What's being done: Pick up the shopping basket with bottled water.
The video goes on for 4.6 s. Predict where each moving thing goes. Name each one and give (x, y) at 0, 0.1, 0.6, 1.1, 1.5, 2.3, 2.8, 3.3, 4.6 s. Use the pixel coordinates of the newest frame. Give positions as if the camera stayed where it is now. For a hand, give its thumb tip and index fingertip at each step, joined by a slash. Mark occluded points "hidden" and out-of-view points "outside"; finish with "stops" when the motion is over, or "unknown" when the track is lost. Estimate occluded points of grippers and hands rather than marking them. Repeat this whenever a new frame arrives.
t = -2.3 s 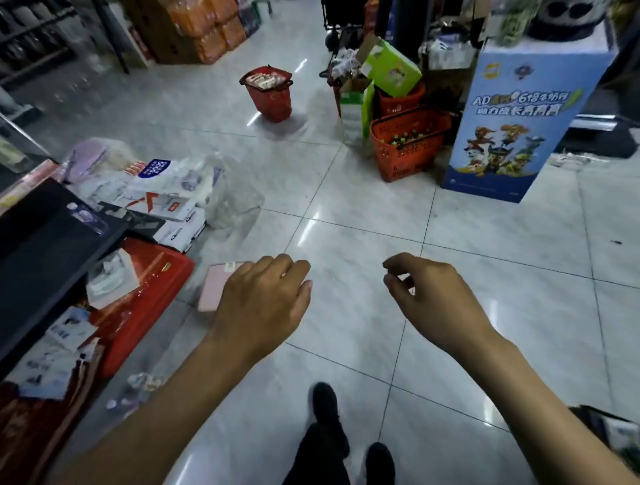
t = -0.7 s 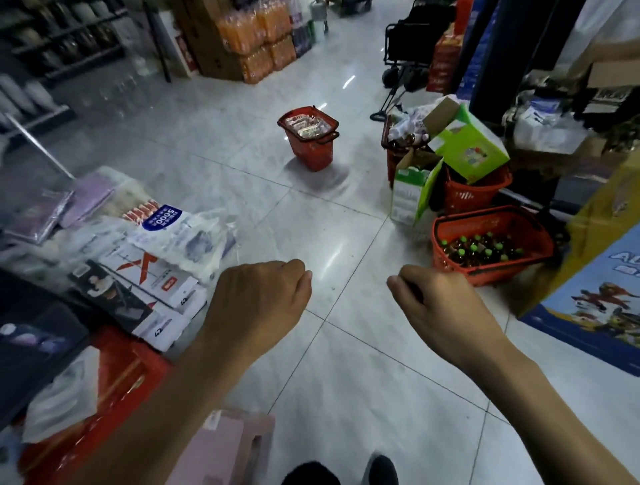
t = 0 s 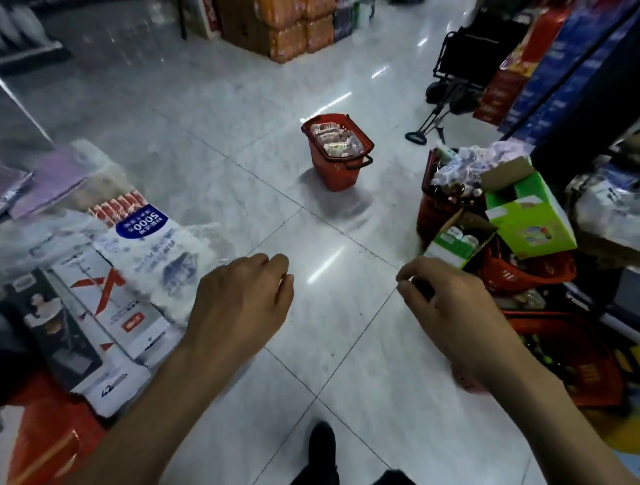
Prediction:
red shopping basket: (337, 150) (337, 150) (337, 150) (337, 150) (337, 150) (337, 150) (339, 151) (337, 152) (365, 131)
left hand: (286, 274)/(275, 285) (301, 228)/(290, 240) (350, 103)/(341, 107) (304, 55)/(298, 62) (297, 24)/(296, 29) (330, 68)/(326, 71) (326, 115)/(324, 114) (326, 117)/(325, 118) (432, 90)/(443, 91)
right hand: (400, 283)/(398, 284) (402, 243)/(399, 240) (404, 120)/(399, 119) (345, 61)/(343, 59) (344, 40)/(342, 39) (361, 98)/(367, 106) (355, 151)/(358, 158) (349, 151)/(353, 159) (314, 100)/(307, 103)

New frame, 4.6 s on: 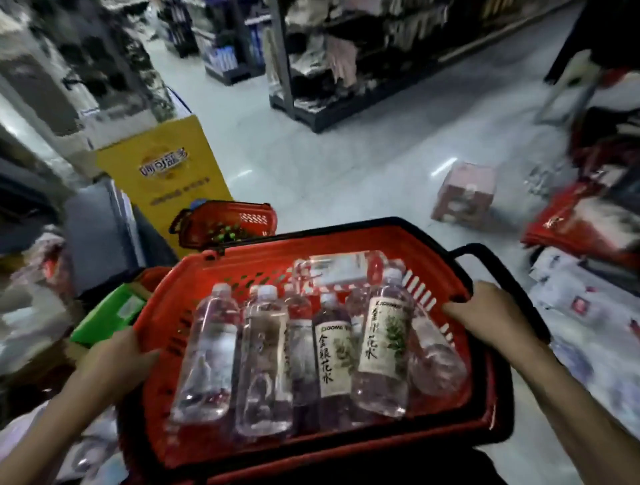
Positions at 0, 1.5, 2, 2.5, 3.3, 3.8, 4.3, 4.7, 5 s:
red shopping basket: (320, 350) (420, 88) (461, 66) (505, 49) (532, 48) (513, 106) (495, 133) stops
left hand: (165, 361)/(145, 359) (373, 64)/(371, 62) (418, 49)/(415, 48) (472, 39)/(470, 38) (501, 36)/(492, 40) (475, 98)/(476, 96) (466, 124)/(457, 126) (460, 127)/(456, 126) (455, 129)/(450, 129)
right hand: (439, 309)/(451, 311) (471, 99)/(480, 103) (507, 76)/(513, 77) (545, 59)/(552, 59) (574, 60)/(577, 62) (551, 117)/(553, 120) (528, 145)/(530, 147) (529, 139)/(534, 143) (529, 136)/(536, 139)

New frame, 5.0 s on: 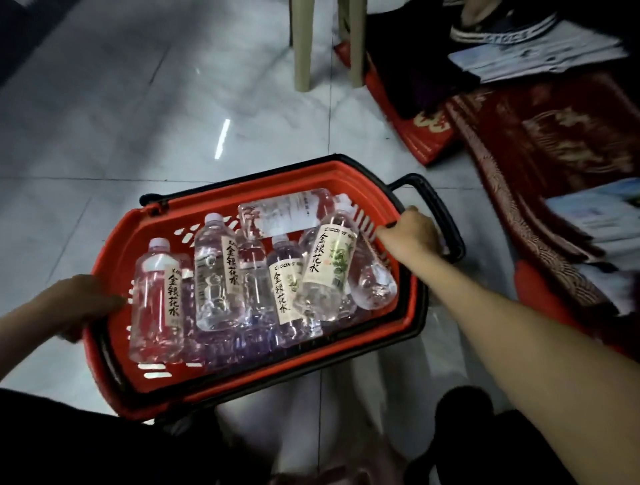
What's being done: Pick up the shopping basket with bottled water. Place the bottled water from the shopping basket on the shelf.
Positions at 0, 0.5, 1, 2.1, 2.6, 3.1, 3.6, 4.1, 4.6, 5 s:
red shopping basket: (255, 290) (305, 354) (307, 304) (260, 263) stops
clear water bottle with cream label: (218, 275) (218, 275) (218, 275) (230, 258) (265, 255) (274, 204) hidden hidden hidden hidden
clear water bottle with cream label: (327, 262) (327, 262) (327, 262) (324, 224) (304, 238) (341, 199) hidden hidden hidden hidden
left hand: (117, 311)/(94, 319) (164, 225)/(149, 203) (221, 279)/(199, 259) (244, 249)/(236, 262) (273, 264)/(262, 242) (284, 211)/(280, 194) unknown
right hand: (377, 226)/(399, 221) (420, 233)/(424, 212) (385, 270)/(391, 265) (292, 215)/(320, 210) (288, 273)/(309, 214) (335, 241)/(334, 195) unknown

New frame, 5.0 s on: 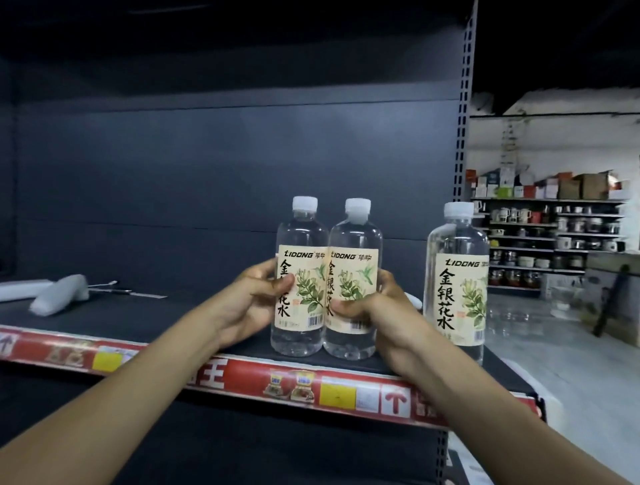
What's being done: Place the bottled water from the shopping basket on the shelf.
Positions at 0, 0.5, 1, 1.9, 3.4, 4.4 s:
clear water bottle with cream label: (300, 277) (300, 274) (306, 274) (326, 275) hidden hidden
clear water bottle with cream label: (353, 280) (399, 285) stops
left hand: (306, 290)/(311, 265) (318, 303)/(307, 270) (364, 338)/(344, 288) (355, 327)/(322, 277) unknown
right hand: (329, 315)/(349, 274) (360, 355)/(374, 302) (435, 352)/(462, 299) (427, 352)/(447, 295) unknown

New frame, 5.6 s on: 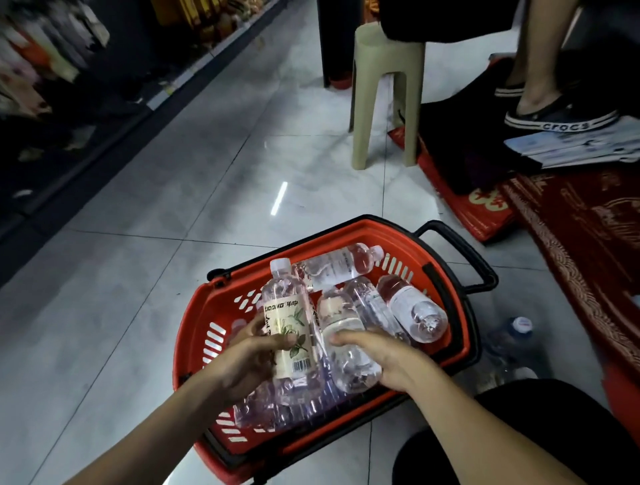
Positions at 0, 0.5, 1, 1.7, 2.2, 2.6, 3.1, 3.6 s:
clear water bottle with cream label: (291, 332) (439, 283) hidden hidden hidden hidden hidden hidden
clear water bottle with cream label: (347, 338) (575, 313) hidden hidden hidden hidden hidden hidden
left hand: (298, 350)/(289, 315) (475, 344)/(454, 273) unknown
right hand: (313, 344)/(328, 338) (625, 343)/(526, 287) unknown

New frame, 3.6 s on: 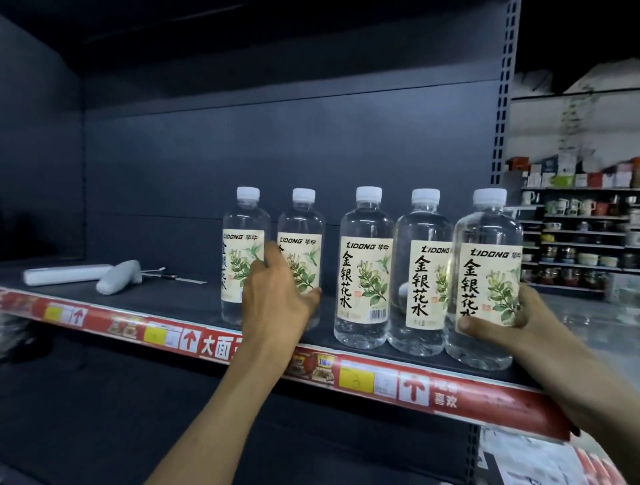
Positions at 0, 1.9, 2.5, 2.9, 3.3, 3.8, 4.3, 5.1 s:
clear water bottle with cream label: (300, 260) (313, 262) stops

